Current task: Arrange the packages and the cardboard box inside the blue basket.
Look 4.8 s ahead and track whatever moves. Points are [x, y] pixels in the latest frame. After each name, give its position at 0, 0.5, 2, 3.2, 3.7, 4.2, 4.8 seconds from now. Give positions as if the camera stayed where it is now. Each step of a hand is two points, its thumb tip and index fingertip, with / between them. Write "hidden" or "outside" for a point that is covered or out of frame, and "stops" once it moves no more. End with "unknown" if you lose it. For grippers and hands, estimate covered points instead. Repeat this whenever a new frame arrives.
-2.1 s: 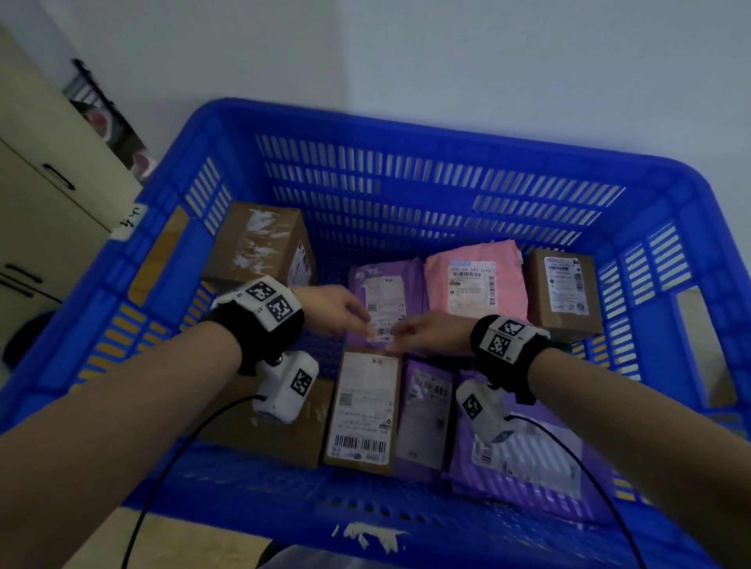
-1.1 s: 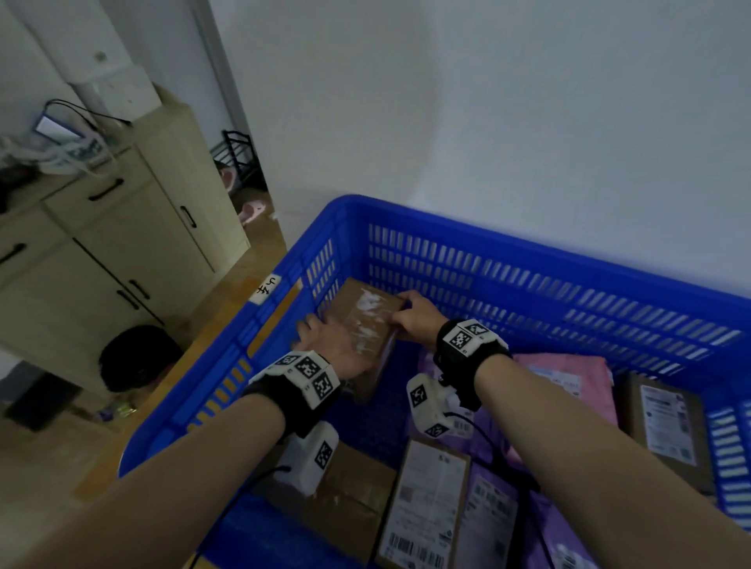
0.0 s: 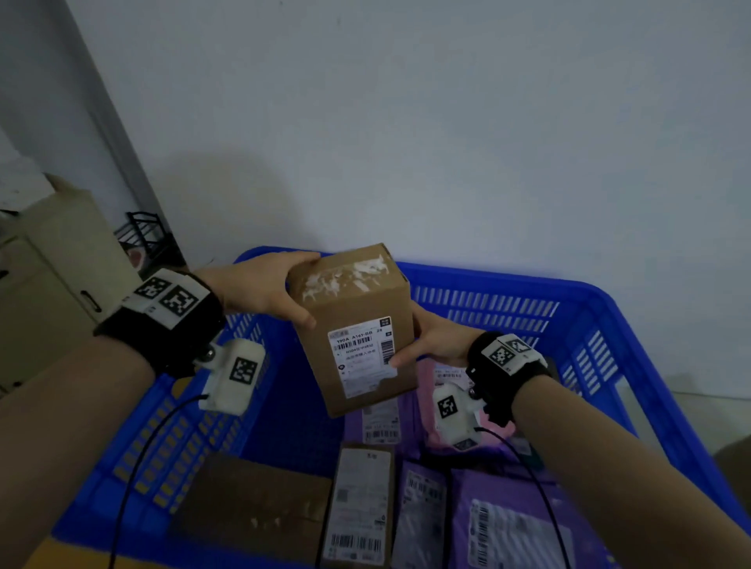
cardboard box with torn tape marks: [356, 330] [350, 333] [290, 356] [286, 405] stops
wide taped cardboard box: [256, 507] [256, 507] [256, 507] [271, 505] [277, 475] [299, 422] [332, 325]
left hand: [315, 324]/[320, 259] [327, 320]/[326, 307] [286, 386]/[287, 369] [261, 464]/[290, 441] [305, 444]/[293, 431] [273, 420]/[313, 365] [312, 362]/[327, 280]
right hand: [384, 366]/[376, 299] [380, 346]/[383, 326] [313, 385]/[309, 387] [306, 550]/[297, 466] [317, 493]/[313, 420] [342, 424]/[341, 369] [386, 326]/[397, 295]

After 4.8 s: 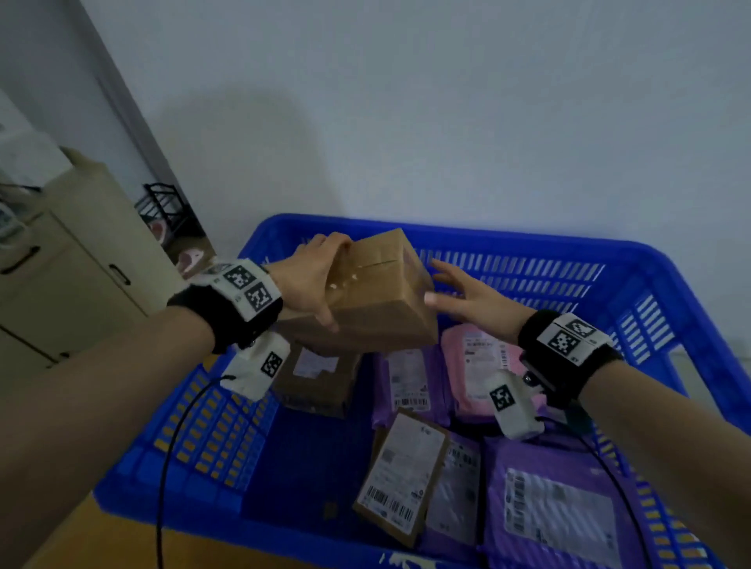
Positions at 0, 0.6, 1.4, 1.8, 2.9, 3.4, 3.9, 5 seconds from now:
wide taped cardboard box: [361, 296] [404, 294] [344, 330] [329, 365] [304, 467] stops
small flat box with large label: [402, 475] [402, 475] [402, 475] [402, 475] [402, 475] [402, 475] [412, 472] [379, 367]
left hand: [341, 334]/[352, 247] [366, 330]/[391, 256] [335, 285]/[305, 271] [308, 317]/[292, 286] [289, 416]/[284, 398] [284, 417]/[280, 407] [372, 410]/[373, 407] [372, 360]/[372, 346]
right hand: [418, 296]/[428, 262] [469, 278]/[438, 305] [397, 333]/[387, 321] [388, 361]/[376, 352] [360, 427]/[348, 417] [367, 425]/[350, 419] [423, 421]/[428, 412] [395, 354]/[399, 352]

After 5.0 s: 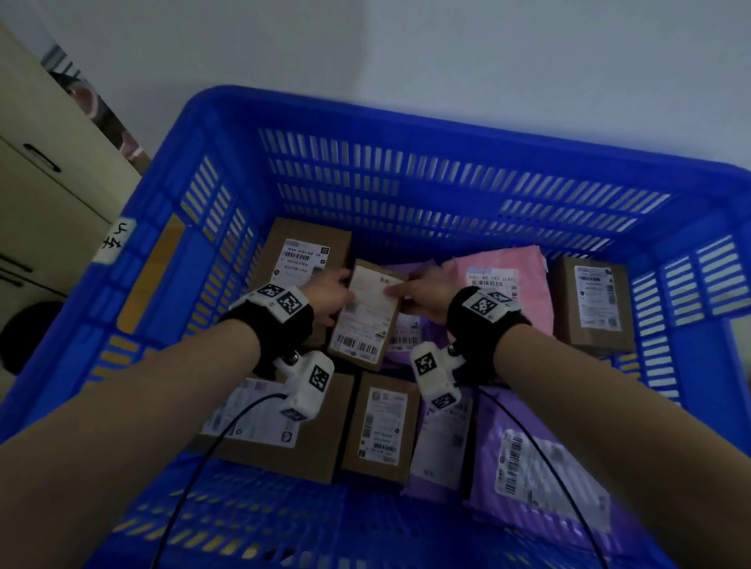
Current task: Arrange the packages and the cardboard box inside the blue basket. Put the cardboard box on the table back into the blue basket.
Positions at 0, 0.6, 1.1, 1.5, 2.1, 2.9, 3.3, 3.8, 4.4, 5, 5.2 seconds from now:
small flat box with large label: [366, 313] [356, 318] [356, 324] stops
brown cardboard box with notched label: hidden hidden hidden outside outside outside outside outside hidden [308, 309] [277, 300]
left hand: [356, 300]/[357, 279] [348, 306]/[350, 303] [364, 313]/[369, 308] [431, 275]/[422, 273] outside outside outside outside outside [221, 326]/[241, 239] [208, 319]/[226, 279]
right hand: [385, 294]/[390, 288] [382, 320]/[381, 313] [393, 328]/[393, 321] [472, 300]/[475, 293] outside outside outside outside outside [396, 332]/[391, 246] [345, 317]/[334, 260]

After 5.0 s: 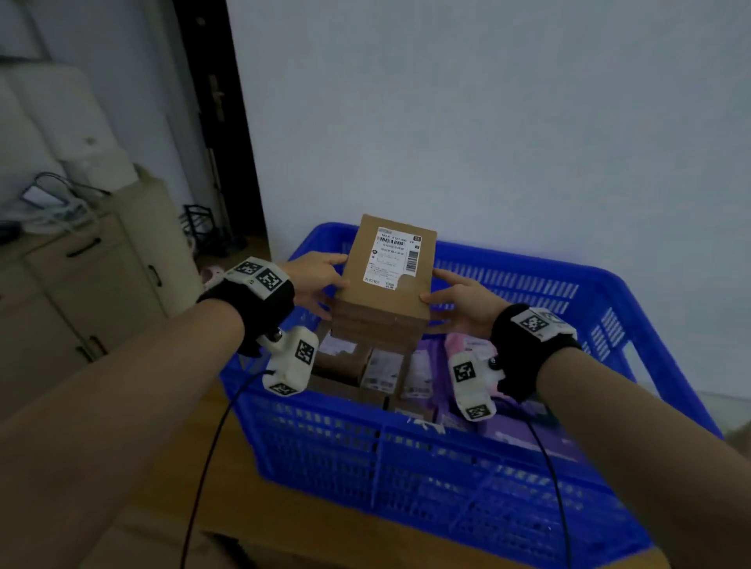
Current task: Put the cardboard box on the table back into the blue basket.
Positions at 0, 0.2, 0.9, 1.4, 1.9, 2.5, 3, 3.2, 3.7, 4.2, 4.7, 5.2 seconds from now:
brown cardboard box with notched label: [387, 276] [365, 291] [347, 298] [345, 297] [375, 278] stops
left hand: [349, 285]/[356, 260] [327, 302]/[333, 292] [313, 307]/[312, 311] [336, 281]/[337, 279] [488, 273]/[493, 264] outside outside outside outside/[721, 469] outside outside [686, 356]/[640, 317]
right hand: [420, 301]/[418, 271] [392, 313]/[386, 289] [353, 329]/[364, 307] [376, 306]/[376, 304] [532, 297]/[535, 280] outside outside outside outside outside outside outside

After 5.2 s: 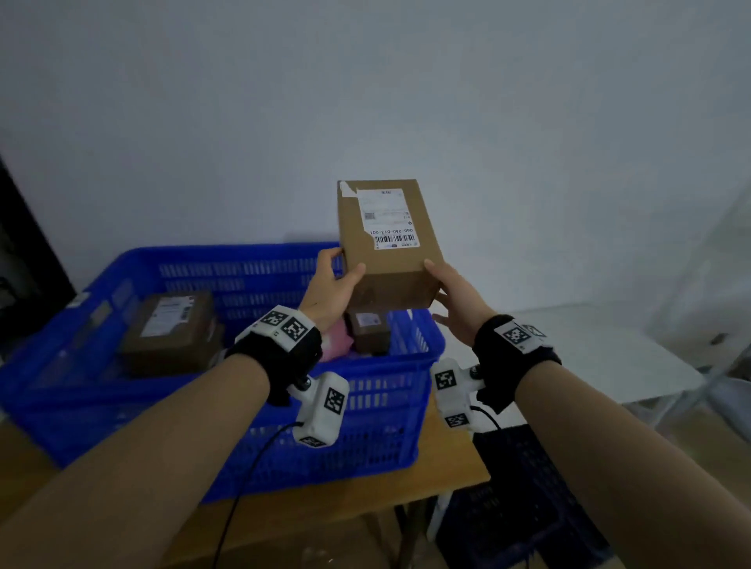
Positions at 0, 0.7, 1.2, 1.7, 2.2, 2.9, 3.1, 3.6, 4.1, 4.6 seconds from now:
cardboard box with white corner patch: [390, 242] [211, 258] [208, 283] [214, 294] [213, 340] [213, 380] [202, 394] [180, 395] [167, 396] [162, 394]
left hand: [359, 263]/[344, 250] [192, 272]/[163, 262] [169, 265]/[144, 260] [162, 292]/[163, 267] [148, 308]/[157, 307] [146, 336]/[158, 342] [134, 349]/[147, 358] [143, 356]/[161, 345] [164, 347]/[186, 347] [153, 354]/[176, 348]
right hand: [420, 262]/[422, 259] [243, 251]/[244, 254] [252, 275]/[242, 278] [255, 261]/[252, 274] [258, 297]/[253, 311] [259, 334]/[253, 343] [248, 345]/[245, 356] [231, 368]/[217, 355] [210, 374]/[215, 364] [204, 362]/[223, 348]

